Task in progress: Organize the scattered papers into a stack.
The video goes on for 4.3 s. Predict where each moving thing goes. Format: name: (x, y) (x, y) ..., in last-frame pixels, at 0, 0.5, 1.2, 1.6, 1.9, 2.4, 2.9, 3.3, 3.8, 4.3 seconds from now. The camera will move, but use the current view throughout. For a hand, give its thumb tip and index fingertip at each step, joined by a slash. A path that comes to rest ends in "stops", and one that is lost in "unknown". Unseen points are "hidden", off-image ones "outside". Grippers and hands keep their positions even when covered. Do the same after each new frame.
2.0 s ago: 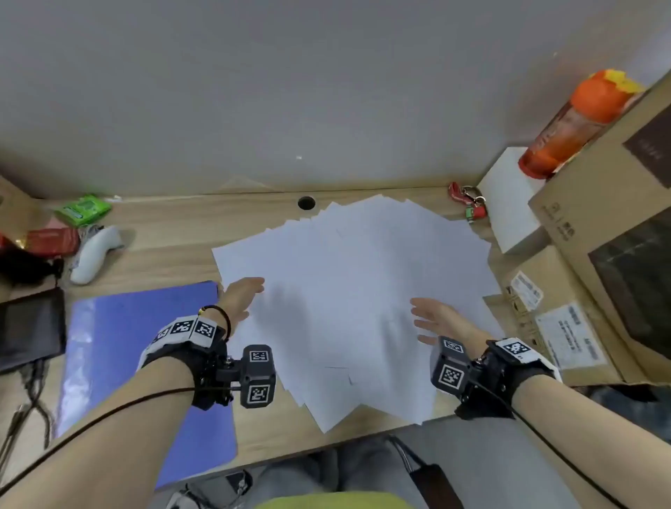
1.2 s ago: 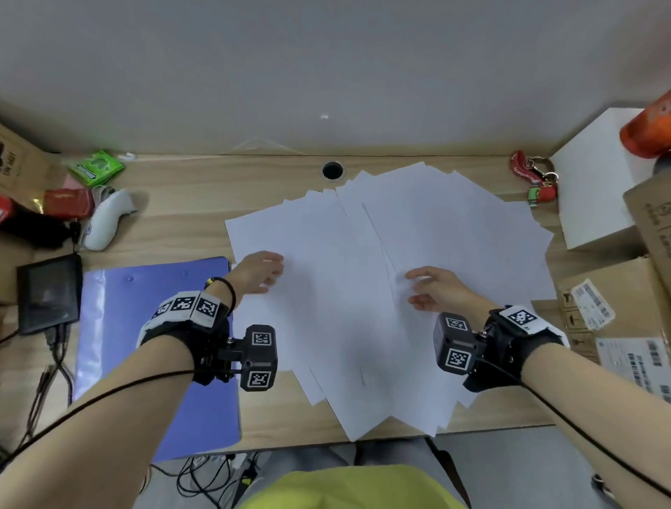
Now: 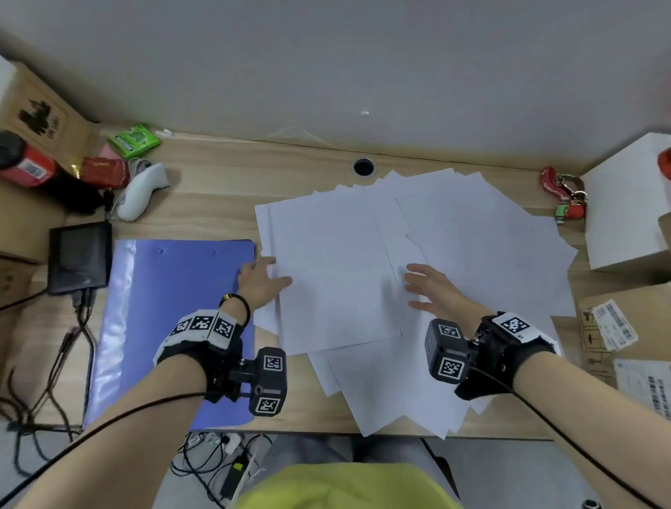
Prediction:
stack of white paper sheets: (333, 273) (338, 280) (340, 251) (350, 89) (322, 187) (328, 270) (331, 295) (321, 306) (305, 221) (312, 241)
left hand: (295, 276)/(274, 261) (293, 269)/(280, 253) (350, 220)/(346, 233) (308, 97)/(342, 89) (229, 182)/(238, 169) (259, 266)/(263, 261) (292, 310)/(297, 293) (290, 295)/(290, 284) (263, 242)/(265, 217) (285, 243)/(285, 220)
right hand: (405, 279)/(404, 269) (401, 293)/(398, 286) (411, 299)/(411, 287) (393, 245)/(387, 254) (400, 237)/(384, 237) (424, 282)/(429, 288) (393, 319)/(399, 332) (373, 321)/(380, 329) (352, 258)/(346, 240) (364, 255)/(360, 230)

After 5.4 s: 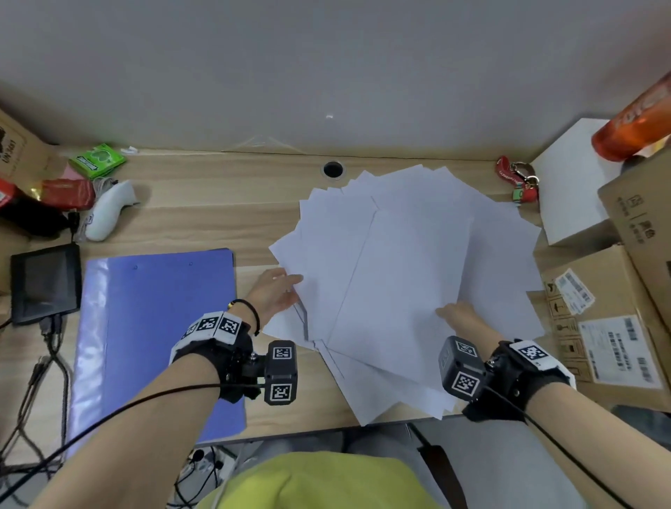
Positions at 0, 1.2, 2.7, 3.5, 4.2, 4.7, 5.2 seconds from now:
stack of white paper sheets: (396, 294) (329, 321) (300, 221) (394, 301) (392, 306) (395, 298) (396, 300)
small bunch of white paper sheets: hidden hidden (300, 330) (300, 330) (331, 252) (357, 232) (360, 221)
left hand: (302, 280)/(291, 272) (220, 345)/(234, 311) (249, 222)/(242, 206) (273, 279)/(261, 267) (314, 276)/(305, 266) (348, 237)/(332, 252) (372, 197)/(358, 214)
right hand: (442, 312)/(445, 312) (379, 316)/(395, 299) (364, 249)/(351, 220) (436, 304)/(437, 302) (427, 310)/(423, 306) (430, 302)/(425, 301) (440, 312)/(438, 307)

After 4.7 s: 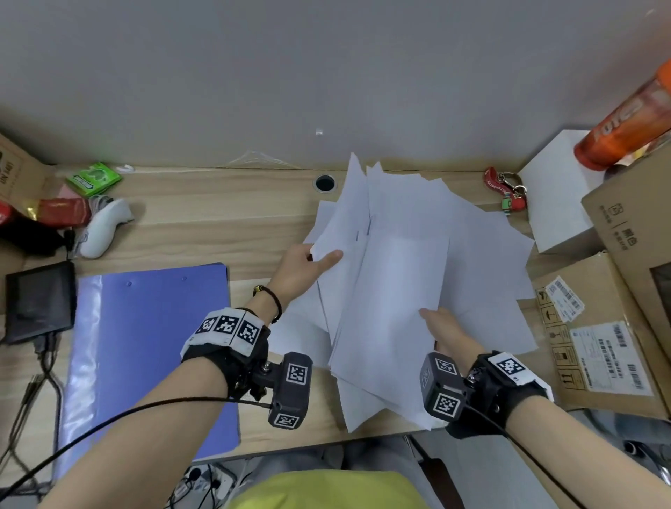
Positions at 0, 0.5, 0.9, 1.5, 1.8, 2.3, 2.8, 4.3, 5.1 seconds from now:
stack of white paper sheets: (388, 310) (387, 312) (358, 310) (418, 276) (361, 273) (264, 356) (280, 352) (309, 339) (327, 343)
small bunch of white paper sheets: (344, 247) (342, 238) (204, 116) (247, 331) (234, 332) (194, 322) (192, 326) (232, 367) hidden
left hand: (339, 250)/(323, 266) (358, 213)/(346, 229) (183, 80)/(197, 77) (165, 308)/(164, 304) (176, 302)/(166, 297) (180, 337)/(185, 322) (183, 330)/(182, 326) (182, 277)/(184, 264) (275, 316)/(274, 306)
right hand: (423, 313)/(419, 312) (433, 323)/(430, 318) (418, 312)/(420, 306) (462, 293)/(467, 284) (398, 268)/(404, 261) (303, 323)/(296, 324) (311, 312)/(327, 295) (349, 295)/(343, 291) (367, 308)/(366, 309)

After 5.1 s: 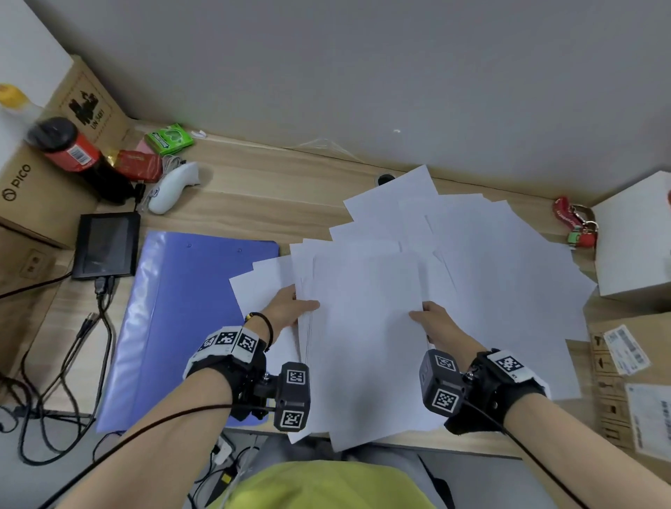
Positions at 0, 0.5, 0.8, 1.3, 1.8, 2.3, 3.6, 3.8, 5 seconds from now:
stack of white paper sheets: (365, 341) (385, 237) (400, 213) (378, 270) (390, 268) (363, 319) (356, 320) (369, 269) (381, 280)
left hand: (320, 304)/(319, 294) (334, 207)/(337, 196) (352, 214)/(346, 190) (346, 267)/(338, 239) (354, 252)/(346, 231) (242, 300)/(245, 303) (306, 294)/(294, 282) (325, 250)/(320, 246) (350, 274)/(335, 246)
right hand: (409, 314)/(408, 315) (431, 244)/(428, 238) (447, 252)/(438, 220) (428, 306)/(422, 267) (432, 272)/(426, 269) (403, 301)/(408, 302) (398, 303)/(392, 296) (417, 270)/(413, 258) (433, 306)/(426, 277)

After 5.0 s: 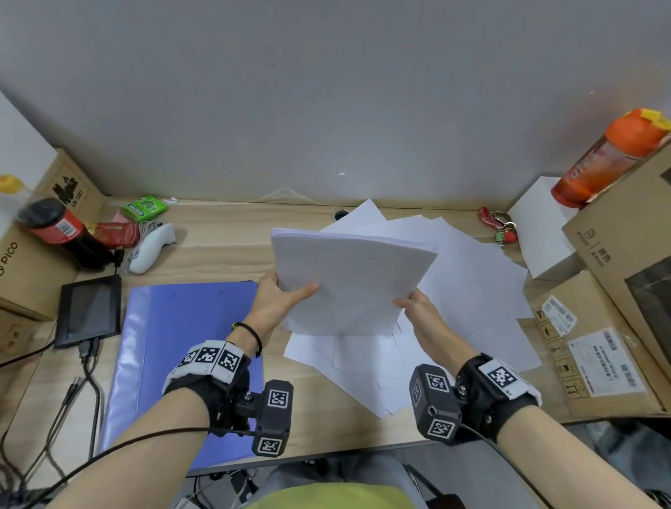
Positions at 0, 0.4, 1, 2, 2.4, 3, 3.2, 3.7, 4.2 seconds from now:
stack of white paper sheets: (349, 283) (350, 271) (348, 275) (328, 262) (316, 274) (245, 334) (228, 333) stops
bunch of loose white paper sheets: (372, 357) (372, 357) (372, 357) (372, 357) (372, 357) (372, 357) (372, 357) (404, 299) (421, 302)
left hand: (322, 282)/(307, 265) (310, 271)/(308, 252) (299, 285)/(308, 272) (282, 273)/(272, 255) (262, 283)/(273, 287) (199, 340)/(182, 323) (272, 314)/(271, 296) (346, 319)/(313, 299) (353, 327)/(324, 315)
right hand: (396, 301)/(387, 280) (399, 298)/(389, 278) (399, 297)/(389, 289) (366, 302)/(367, 272) (368, 296)/(358, 299) (367, 339)/(360, 337) (399, 338)/(392, 334) (433, 341)/(423, 337) (430, 346)/(419, 340)

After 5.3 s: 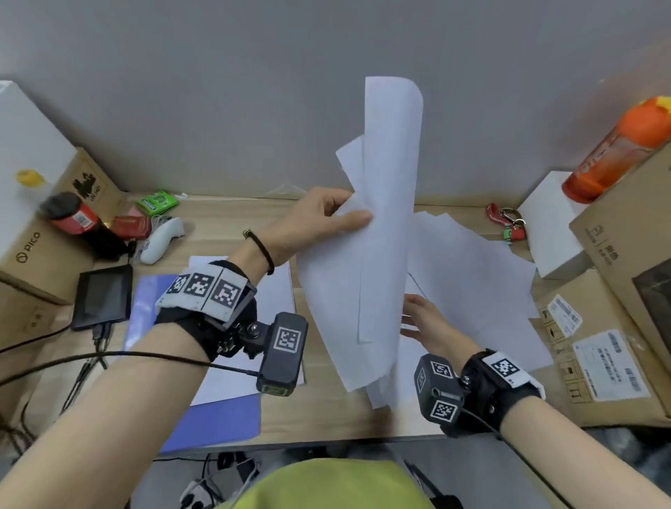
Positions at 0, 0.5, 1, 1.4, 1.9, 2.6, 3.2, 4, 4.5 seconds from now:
bunch of loose white paper sheets: (367, 247) (249, 326) (256, 311) (259, 323) (271, 336) (286, 321) (307, 325) (308, 331) (314, 300)
left hand: (370, 215)/(369, 224) (243, 318)/(238, 294) (247, 299)/(247, 307) (225, 309)/(228, 299) (254, 320)/(246, 296) (254, 305)/(255, 298) (269, 323)/(272, 304) (282, 331)/(284, 315) (267, 312)/(272, 314)
right hand: (391, 301)/(391, 300) (378, 290)/(366, 305) (384, 333)/(372, 318) (408, 333)/(395, 323) (368, 344)/(367, 340) (414, 331)/(408, 324) (420, 323)/(418, 313) (423, 315)/(430, 311) (442, 310)/(450, 309)

